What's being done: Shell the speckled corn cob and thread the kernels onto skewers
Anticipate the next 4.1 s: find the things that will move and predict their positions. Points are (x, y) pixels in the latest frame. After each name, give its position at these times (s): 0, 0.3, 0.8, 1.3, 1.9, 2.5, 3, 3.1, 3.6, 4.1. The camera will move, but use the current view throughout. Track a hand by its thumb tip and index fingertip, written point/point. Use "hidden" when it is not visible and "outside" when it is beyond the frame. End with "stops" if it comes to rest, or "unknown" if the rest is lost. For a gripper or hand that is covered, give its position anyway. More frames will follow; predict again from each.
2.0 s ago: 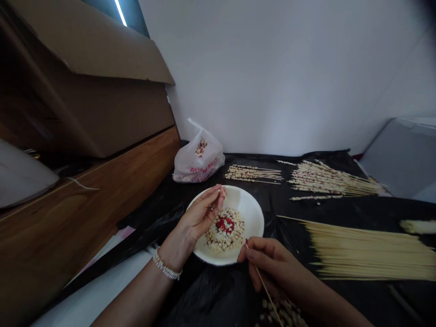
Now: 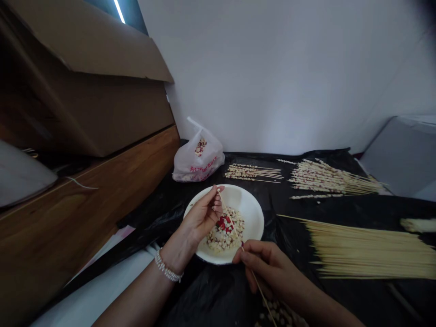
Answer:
thin bamboo skewer: (243, 249) (244, 247) (250, 246) (254, 240) (256, 236) (251, 239) (249, 246) (248, 250) (244, 256) (244, 257)
speckled corn kernel: (219, 190) (219, 191) (228, 198) (247, 223) (251, 225) hidden hidden hidden hidden hidden
speckled corn kernel: hidden hidden hidden hidden (228, 218) (223, 203) (224, 194) (222, 193) stops
left hand: (216, 189)/(220, 188) (218, 190)/(219, 189) (228, 197)/(226, 196) (248, 218)/(246, 221) (237, 210)/(243, 202) (224, 207)/(225, 188) (222, 199)/(222, 189) stops
right hand: (237, 250)/(233, 266) (238, 247)/(233, 264) (241, 243)/(242, 263) (245, 238)/(243, 254) (248, 233)/(242, 244) (242, 239)/(242, 256) (239, 243)/(240, 262) (239, 246)/(237, 262) (237, 255)/(234, 272) (236, 254)/(233, 272)

